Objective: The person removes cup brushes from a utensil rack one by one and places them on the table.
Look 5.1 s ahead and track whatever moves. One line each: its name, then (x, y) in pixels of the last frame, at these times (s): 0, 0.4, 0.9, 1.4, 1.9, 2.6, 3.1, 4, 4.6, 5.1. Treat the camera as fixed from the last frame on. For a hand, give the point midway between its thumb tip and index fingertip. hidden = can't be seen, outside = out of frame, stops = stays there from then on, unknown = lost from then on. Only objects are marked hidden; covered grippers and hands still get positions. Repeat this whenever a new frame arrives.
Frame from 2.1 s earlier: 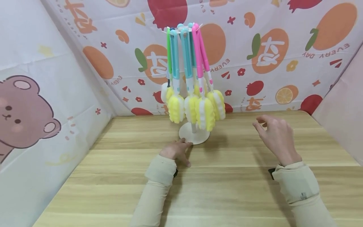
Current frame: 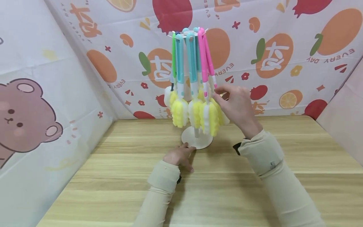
pink-handled sponge cup brush: (206, 88) (206, 88) (206, 88) (206, 88) (208, 86) (214, 87) (221, 90) (235, 99) (236, 107) (237, 109)
right hand: (204, 92) (200, 90) (197, 90) (195, 91) (198, 90) (203, 91) (210, 94) (223, 103) (225, 110) (226, 112)

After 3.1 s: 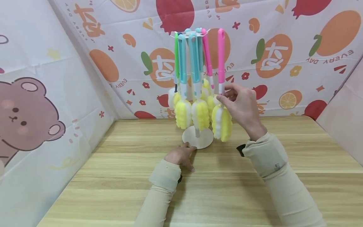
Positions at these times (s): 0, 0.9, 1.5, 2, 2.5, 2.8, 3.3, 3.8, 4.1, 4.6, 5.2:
pink-handled sponge cup brush: (222, 89) (235, 97) (236, 106) (238, 107) (236, 114) (234, 119) (228, 129) (227, 131) (226, 133) (225, 136) (224, 139)
right hand: (211, 93) (224, 102) (226, 109) (227, 111) (226, 115) (223, 119) (220, 128) (217, 130) (216, 133) (215, 136) (214, 139)

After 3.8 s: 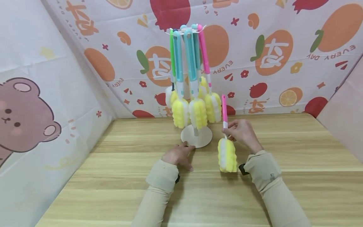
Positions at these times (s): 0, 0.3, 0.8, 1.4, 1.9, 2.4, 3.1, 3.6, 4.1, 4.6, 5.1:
pink-handled sponge cup brush: (226, 131) (225, 133) (223, 136) (223, 139) (222, 141) (221, 142) (214, 147) stops
right hand: (216, 130) (215, 133) (213, 136) (213, 139) (212, 141) (211, 143) (209, 148) (210, 147) (210, 147) (212, 144) (215, 134)

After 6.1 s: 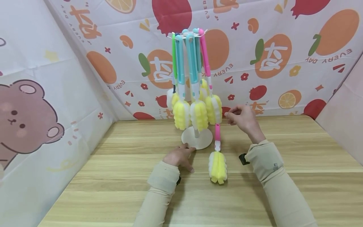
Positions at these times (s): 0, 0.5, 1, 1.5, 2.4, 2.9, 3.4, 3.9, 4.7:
right hand: (218, 114) (218, 106) (218, 101) (215, 95) (206, 91) (203, 88) (200, 87) stops

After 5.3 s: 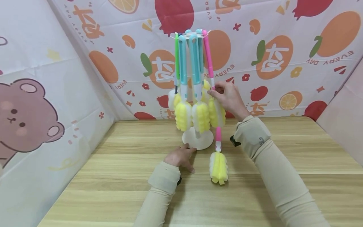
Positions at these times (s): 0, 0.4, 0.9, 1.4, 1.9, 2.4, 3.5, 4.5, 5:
pink-handled sponge cup brush: (212, 82) (212, 82) (213, 82) (215, 81) (216, 82) (219, 85) (221, 90) (223, 95) (224, 96)
right hand: (201, 91) (200, 91) (202, 90) (203, 89) (204, 90) (206, 93) (209, 98) (211, 102) (212, 104)

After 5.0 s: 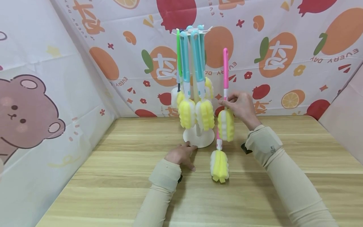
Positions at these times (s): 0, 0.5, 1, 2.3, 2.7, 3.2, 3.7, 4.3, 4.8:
pink-handled sponge cup brush: (226, 95) (227, 97) (227, 99) (229, 107) (231, 110) (231, 114) (232, 118) (232, 123) (232, 126)
right hand: (214, 103) (215, 105) (216, 106) (219, 113) (220, 116) (220, 120) (221, 123) (221, 127) (221, 130)

